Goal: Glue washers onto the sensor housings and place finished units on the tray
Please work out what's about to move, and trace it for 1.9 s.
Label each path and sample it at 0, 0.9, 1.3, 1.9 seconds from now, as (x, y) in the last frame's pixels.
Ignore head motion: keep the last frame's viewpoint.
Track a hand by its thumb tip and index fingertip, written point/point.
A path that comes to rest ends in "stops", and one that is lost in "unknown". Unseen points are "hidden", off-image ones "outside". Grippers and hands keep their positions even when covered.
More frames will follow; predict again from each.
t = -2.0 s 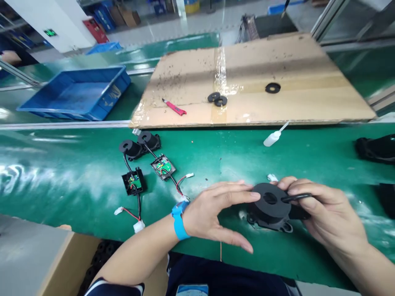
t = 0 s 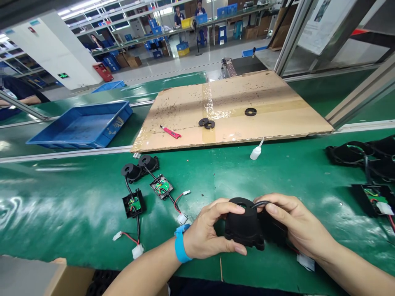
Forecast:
black sensor housing with cable and circuit box: (244, 224) (231, 213) (231, 214) (232, 218)
left hand: (248, 262)/(243, 212) (243, 240)/(236, 199) (242, 239)/(236, 200) (239, 238)/(243, 210)
right hand: (262, 205)/(253, 207) (256, 217)/(249, 216) (255, 218)/(247, 214) (256, 217)/(245, 210)

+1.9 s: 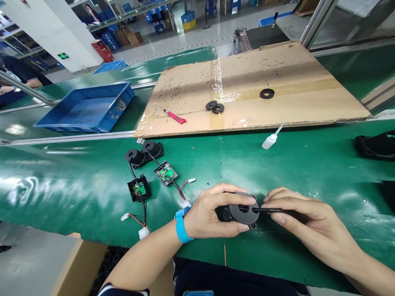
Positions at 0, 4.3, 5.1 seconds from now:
black sensor housing with cable and circuit box: (242, 210) (177, 152) (169, 146)
left hand: (249, 231)/(254, 202) (177, 152)/(183, 141) (217, 185)/(215, 181)
right hand: (270, 212)/(257, 204) (238, 206)/(229, 193) (361, 149)/(369, 147)

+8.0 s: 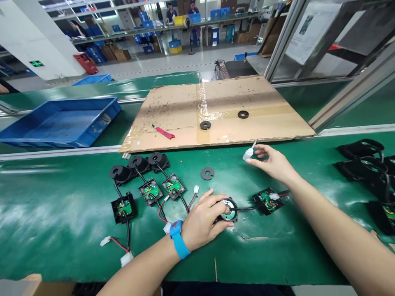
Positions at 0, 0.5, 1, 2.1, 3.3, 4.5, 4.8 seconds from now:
black sensor housing with cable and circuit box: (226, 210) (224, 226) (225, 230) (224, 230) (225, 232) (223, 228) (225, 225)
white glue bottle with long nozzle: (249, 154) (268, 166) (292, 192) (279, 216) (283, 216) (279, 222) (281, 203)
left hand: (236, 224)/(227, 215) (231, 239)/(225, 233) (234, 247)/(229, 218) (234, 248)/(222, 219) (237, 250)/(223, 220) (234, 245)/(222, 217) (237, 243)/(224, 214)
right hand: (245, 159)/(252, 148) (274, 157)/(259, 160) (296, 185)/(281, 188) (270, 218)/(266, 210) (277, 221)/(270, 209) (277, 230)/(267, 221) (280, 204)/(269, 202)

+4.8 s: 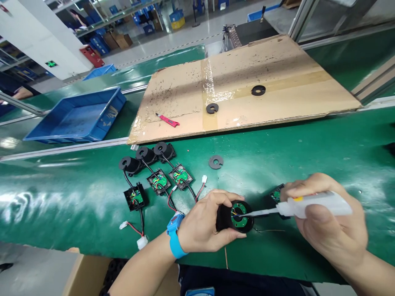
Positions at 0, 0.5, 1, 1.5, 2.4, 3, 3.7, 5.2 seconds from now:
black sensor housing with cable and circuit box: (235, 218) (236, 221) (236, 221) (236, 223) (236, 206) (236, 206) (241, 209) (235, 209)
black slotted foam washer: (216, 162) (216, 162) (216, 162) (216, 162) (217, 163) (231, 175) (245, 202) (237, 205)
white glue bottle with long nozzle: (314, 206) (307, 204) (304, 206) (307, 202) (283, 97) stops
left hand: (248, 240)/(233, 209) (252, 247)/(234, 211) (254, 250)/(234, 213) (253, 250)/(234, 213) (214, 172)/(223, 157) (233, 184)/(236, 163) (253, 216)/(247, 191) (231, 203)/(241, 185)
right hand: (309, 205)/(291, 199) (295, 203)/(282, 202) (285, 208)/(282, 206) (293, 204)/(285, 204) (271, 98)/(284, 93) (265, 212)/(259, 197) (266, 203)/(260, 204) (255, 216)/(246, 216)

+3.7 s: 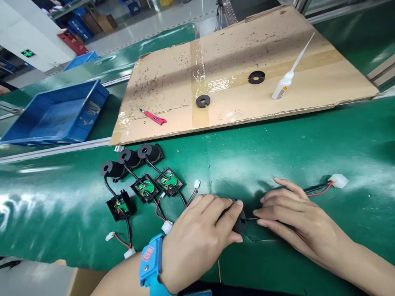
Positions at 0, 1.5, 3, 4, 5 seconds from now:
black slotted foam washer: (239, 218) (230, 218) (229, 219) (230, 221) hidden
left hand: (248, 238)/(242, 204) (223, 216)/(234, 195) (224, 216)/(228, 195) (224, 217)/(231, 208) (238, 216)/(244, 185)
right hand: (263, 217)/(257, 217) (251, 233)/(240, 233) (248, 235)/(241, 233) (249, 234)/(243, 233) unknown

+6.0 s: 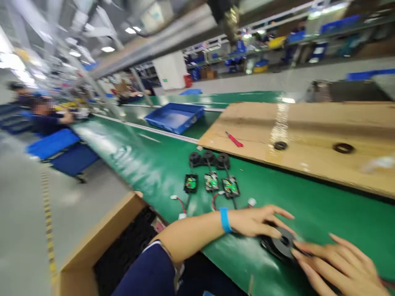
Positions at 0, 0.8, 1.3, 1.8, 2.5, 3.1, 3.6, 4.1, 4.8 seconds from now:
black sensor housing with cable and circuit box: (279, 244) (284, 237) (284, 237) (285, 236) (286, 235) (287, 235) stops
black slotted foam washer: (283, 242) (287, 238) (287, 238) (287, 238) stops
left hand: (290, 242)/(298, 224) (286, 231)/(295, 224) stops

